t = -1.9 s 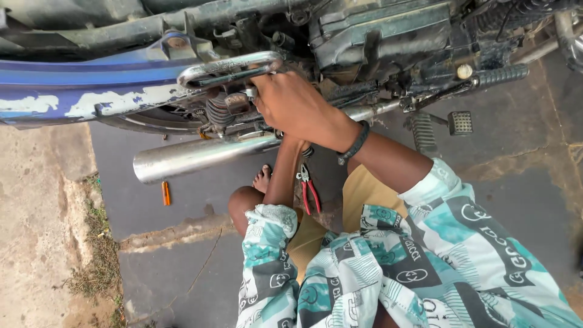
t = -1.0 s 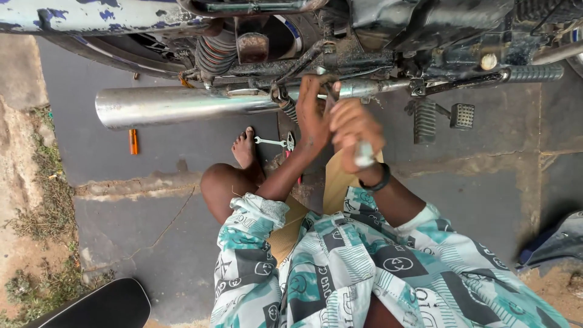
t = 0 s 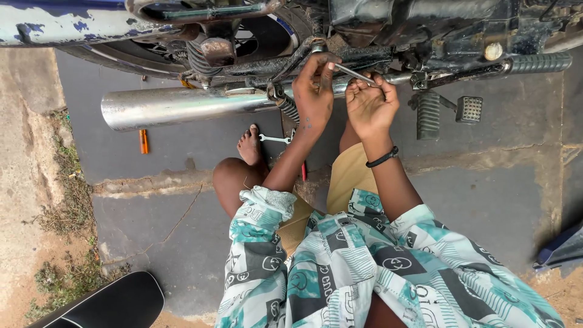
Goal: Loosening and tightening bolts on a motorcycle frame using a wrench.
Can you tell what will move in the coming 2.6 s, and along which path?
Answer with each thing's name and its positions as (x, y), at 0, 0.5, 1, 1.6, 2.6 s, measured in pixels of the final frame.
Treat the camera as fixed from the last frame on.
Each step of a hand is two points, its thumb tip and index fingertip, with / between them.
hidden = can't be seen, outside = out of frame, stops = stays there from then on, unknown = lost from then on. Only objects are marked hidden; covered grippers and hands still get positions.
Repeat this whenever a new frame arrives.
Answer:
long silver ring wrench: (353, 74) (352, 69) (361, 66) (378, 67) (276, 32)
left hand: (333, 64)/(335, 61) (326, 54)/(308, 46) (350, 71)/(353, 75) (375, 58)/(386, 65) (285, 41)/(286, 35)
right hand: (384, 79)/(380, 86) (391, 67)/(385, 79) (398, 55)/(391, 78) (429, 50)/(413, 70) (286, 28)/(288, 21)

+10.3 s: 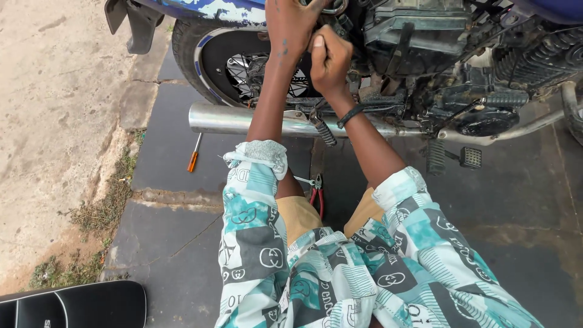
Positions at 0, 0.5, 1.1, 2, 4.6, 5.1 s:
long silver ring wrench: hidden (358, 131) (371, 138) (373, 106) (370, 99) (371, 76)
right hand: (311, 40)/(308, 46) (392, 111)/(380, 124) (391, 142)/(389, 137) (382, 113)/(382, 121) (374, 103)/(383, 115) (380, 80)/(401, 84)

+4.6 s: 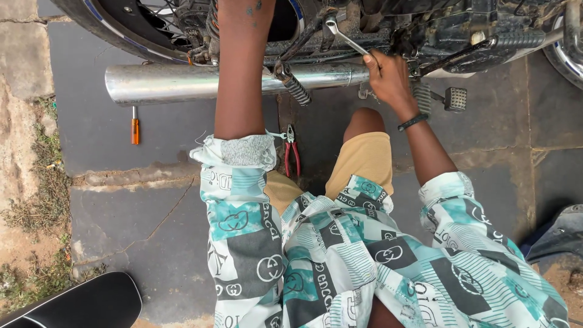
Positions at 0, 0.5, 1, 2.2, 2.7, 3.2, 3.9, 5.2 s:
long silver ring wrench: (358, 47) (365, 22) (369, 57) (363, 46) (383, 46) (391, 32) (363, 51) (373, 12)
right hand: (365, 53)/(375, 66) (379, 28)/(405, 31) (389, 63)/(406, 72) (371, 51)/(378, 66) (387, 53)/(399, 64) (395, 59)/(417, 65) (368, 56)/(374, 73) (404, 15)/(425, 14)

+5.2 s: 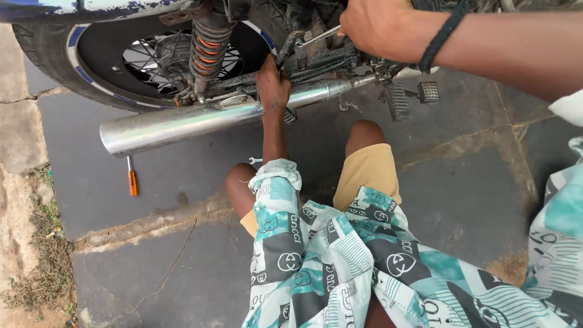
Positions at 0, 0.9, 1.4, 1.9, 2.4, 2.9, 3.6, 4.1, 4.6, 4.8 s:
long silver ring wrench: (332, 32) (326, 65) (327, 64) (324, 64) (322, 63) (332, 40) (349, 31) outside (262, 6) (255, 13)
left hand: (282, 74)/(277, 61) (282, 75)/(275, 66) (297, 53)/(280, 55) (294, 48)/(274, 51) (280, 48)/(280, 55) (285, 48)/(285, 55) (282, 51)/(278, 49) (283, 53)/(270, 40) (270, 42)/(264, 38) (267, 47)/(261, 43)
right hand: (359, 30)/(377, 26) (334, 71)/(345, 81) (336, 69)/(342, 77) (334, 71)/(342, 81) (331, 69)/(340, 81) (353, 41)/(364, 36) outside outside outside/(233, 6) (265, 3)/(248, 16)

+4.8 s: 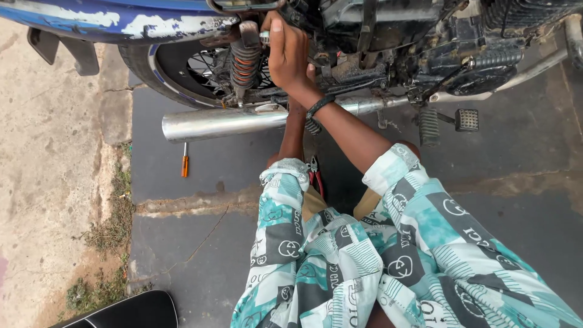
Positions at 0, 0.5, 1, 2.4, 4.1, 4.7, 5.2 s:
long silver ring wrench: (271, 38) (365, 112) (343, 115) (339, 86) hidden hidden hidden
left hand: (299, 66)/(297, 64) (303, 73)/(295, 66) (312, 103)/(317, 102) (317, 71)/(304, 60) (316, 82)/(309, 72) (313, 77)/(299, 71) (312, 80)/(303, 75)
right hand: (276, 30)/(269, 40) (417, 88)/(397, 104) (400, 115)/(388, 113) (352, 91)/(353, 93) unknown

